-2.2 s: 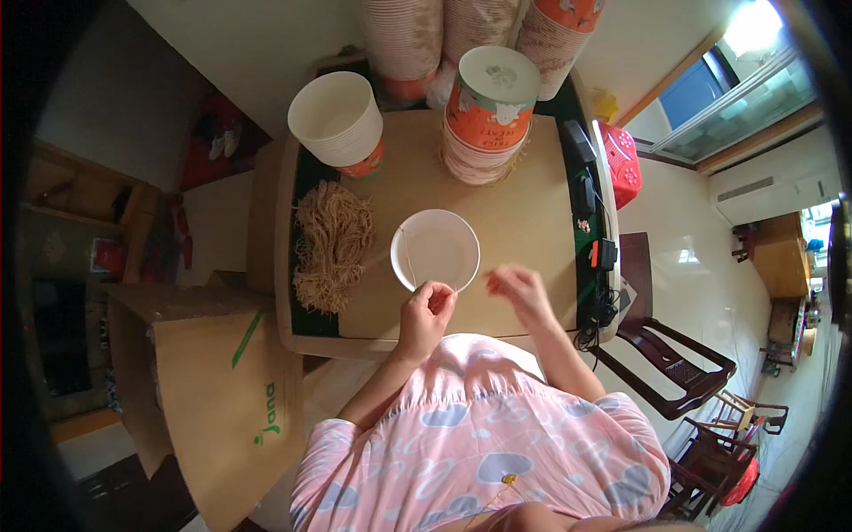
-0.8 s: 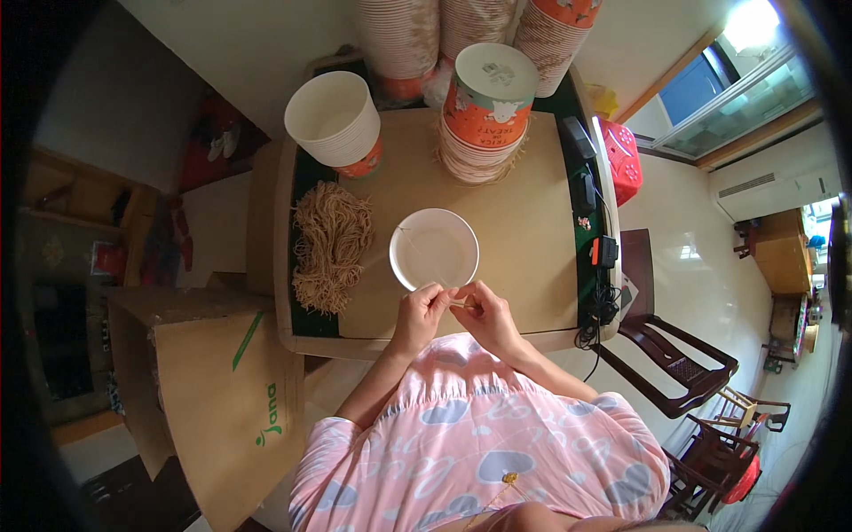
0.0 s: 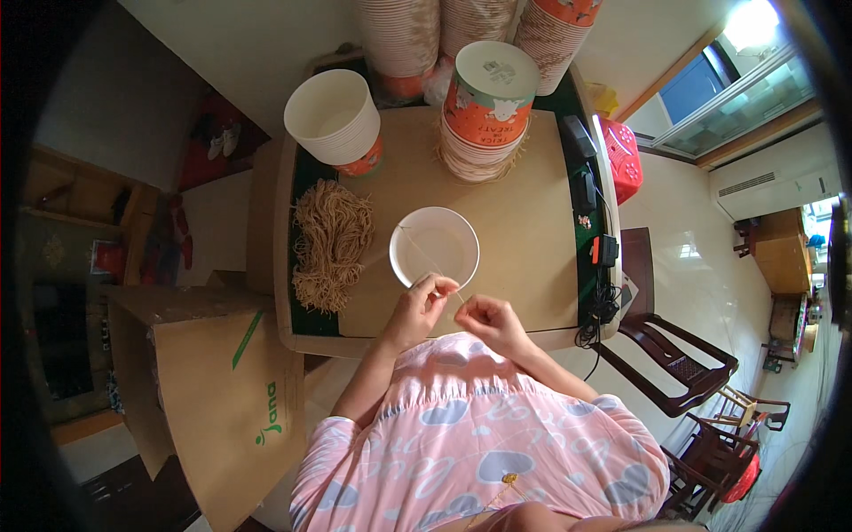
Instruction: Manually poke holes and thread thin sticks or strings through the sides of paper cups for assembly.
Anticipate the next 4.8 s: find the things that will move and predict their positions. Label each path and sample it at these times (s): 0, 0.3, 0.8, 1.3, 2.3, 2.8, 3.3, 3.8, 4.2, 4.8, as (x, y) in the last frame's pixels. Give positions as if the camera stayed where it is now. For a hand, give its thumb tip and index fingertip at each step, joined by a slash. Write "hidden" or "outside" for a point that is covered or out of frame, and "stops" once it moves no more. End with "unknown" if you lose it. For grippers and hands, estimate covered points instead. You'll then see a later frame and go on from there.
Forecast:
tan twine string: (437, 270) (436, 269) (420, 258) (442, 271) (461, 264) (462, 269) (465, 273) (463, 272) (462, 271) (422, 260)
left hand: (450, 301)/(454, 286) (445, 278)/(452, 261) (442, 274)/(455, 250) (456, 294)/(469, 271) (446, 253)/(436, 235) (470, 278)/(465, 269) (456, 276)/(458, 276) (466, 283)/(472, 281) (471, 281)/(462, 280) (462, 267)/(468, 271)
right hand: (459, 319)/(460, 319) (467, 292)/(464, 294) (467, 262)/(469, 261) (475, 276)/(475, 278) (472, 272)/(473, 269) (473, 271)/(472, 266) (477, 267)/(474, 265) (475, 269)/(473, 265) (474, 269)/(473, 268) (472, 276)/(470, 266)

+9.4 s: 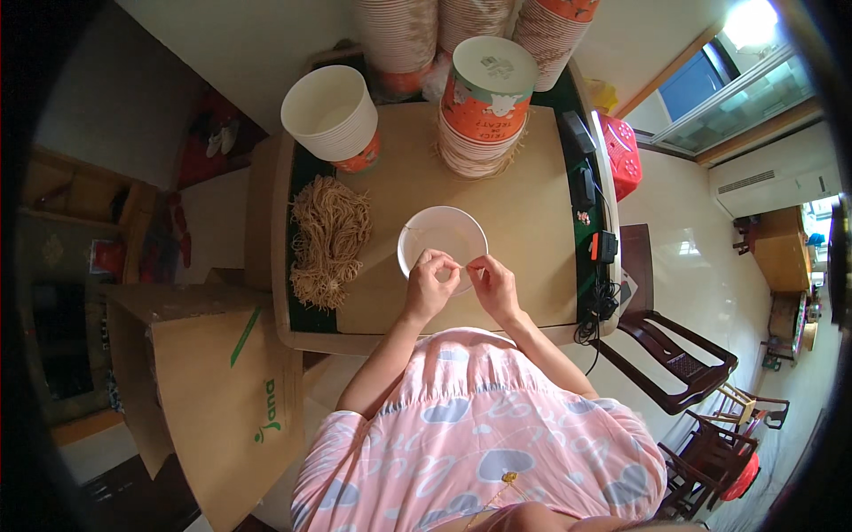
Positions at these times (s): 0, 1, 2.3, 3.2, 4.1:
orange and white paper cup: (442, 243) (443, 253) (457, 294) (490, 14) (492, 84)
tan twine string: (425, 247) (420, 268) hidden hidden hidden
left hand: (455, 272)/(455, 267) (477, 272)/(473, 272) (424, 269)/(426, 277) (441, 35)/outside (287, 122)/(273, 124)
right hand: (472, 270)/(473, 267) (484, 277)/(486, 272) (484, 259)/(484, 274) (556, 38)/(552, 7) (510, 172)/(503, 156)

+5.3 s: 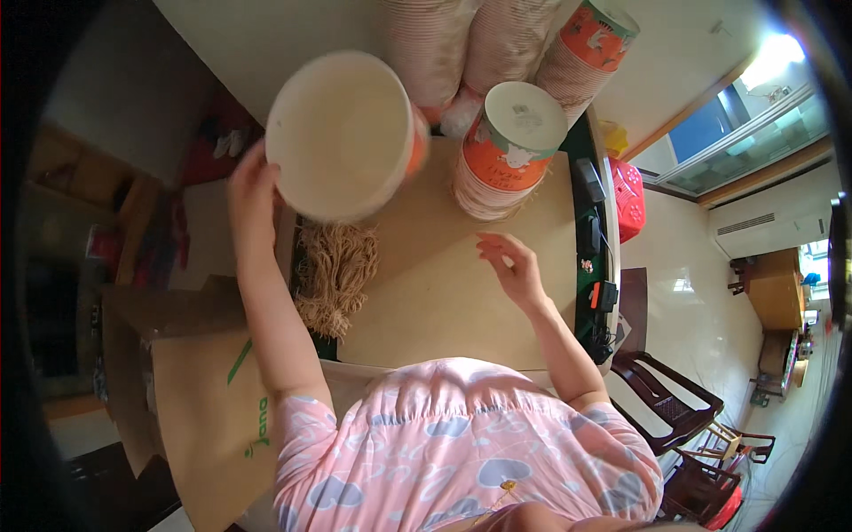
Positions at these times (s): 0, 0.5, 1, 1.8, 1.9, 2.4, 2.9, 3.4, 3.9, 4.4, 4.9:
orange and white paper cup: (343, 136) (457, 303) (465, 301) (465, 303) (465, 303) (465, 303) (463, 295) stops
tan twine string: hidden hidden (323, 286) (448, 359) (453, 350) (465, 347) (489, 345) (488, 345) (492, 318) (492, 346) (490, 350)
left hand: (279, 164)/(280, 143) (412, 302)/(406, 286) (330, 275)/(324, 278) (452, 370)/(449, 369) (450, 370)/(446, 369) (420, 369)/(419, 367) (487, 320)/(488, 318) (488, 319)/(491, 316) (476, 310)/(473, 308) (489, 320)/(489, 315) (486, 319)/(489, 314)
right hand: (490, 250)/(480, 237) (496, 309)/(497, 283) (510, 300)/(518, 277) (463, 352)/(456, 356) (479, 342)/(471, 346) (510, 322)/(509, 326) (512, 326)/(512, 326) (505, 324)/(505, 323) stops

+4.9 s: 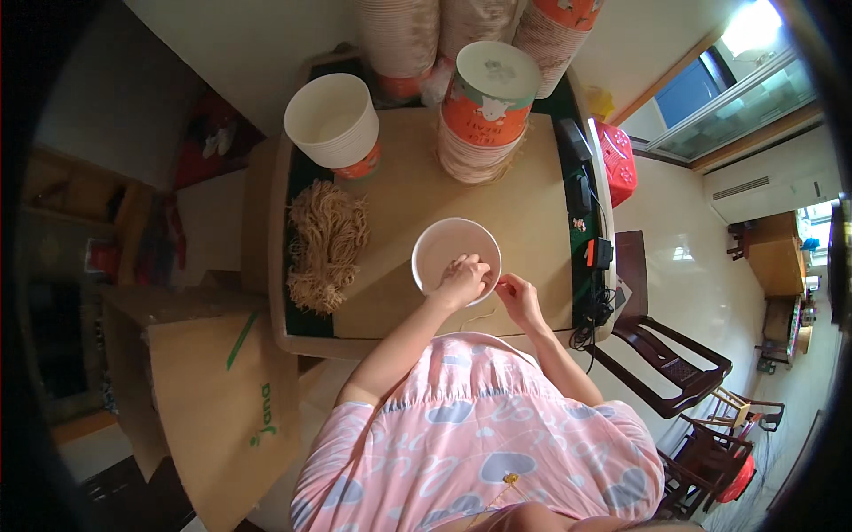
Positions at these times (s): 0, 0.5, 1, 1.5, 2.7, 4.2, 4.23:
orange and white paper cup: (457, 257) (465, 267) (462, 263) (461, 262) (461, 267) (430, 258) (429, 258)
tan twine string: (487, 313) (481, 276) (490, 306) (485, 299) (487, 301) (476, 254) (476, 254)
left hand: (481, 281)/(483, 275) (456, 268)/(455, 270) (485, 282)/(486, 291) (476, 293)/(480, 295) (490, 286)/(488, 298) (471, 258)/(472, 259) (471, 258)/(472, 258)
right hand: (497, 286)/(498, 285) (506, 286)/(507, 285) (494, 296)/(491, 290) (490, 298)/(491, 271) (490, 305)/(493, 286) (488, 254)/(490, 225) (488, 257)/(485, 230)

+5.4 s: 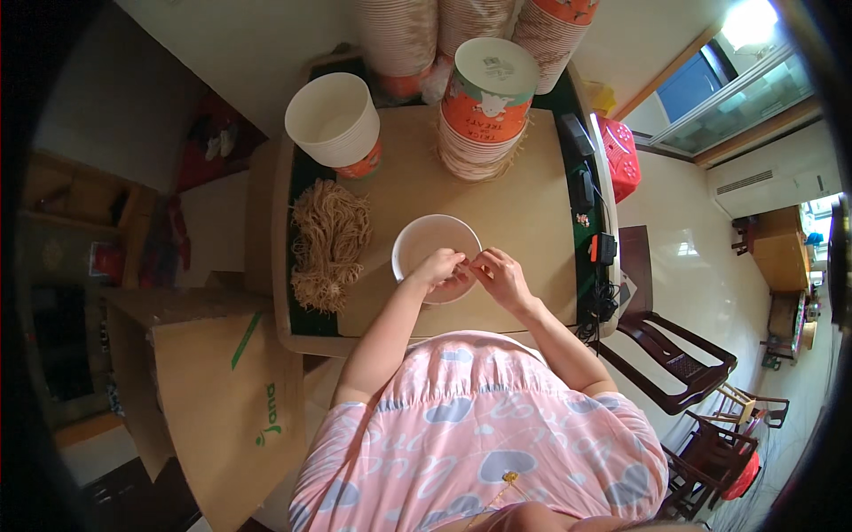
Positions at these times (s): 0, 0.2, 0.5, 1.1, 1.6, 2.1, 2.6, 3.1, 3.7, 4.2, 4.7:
tan twine string: (467, 263) (476, 260) (478, 265) (480, 265) (478, 266) (478, 268) (476, 271) (476, 270) (477, 274) (482, 271) (465, 280)
left hand: (464, 254)/(467, 266) (473, 259)/(472, 271) (475, 261)/(477, 265) (478, 273)/(476, 272) (477, 269)/(474, 267) (473, 270)/(472, 268) (471, 269)/(473, 269) (472, 268)/(475, 270) (473, 269)/(475, 273) (478, 277)/(476, 275) (473, 268)/(475, 270)

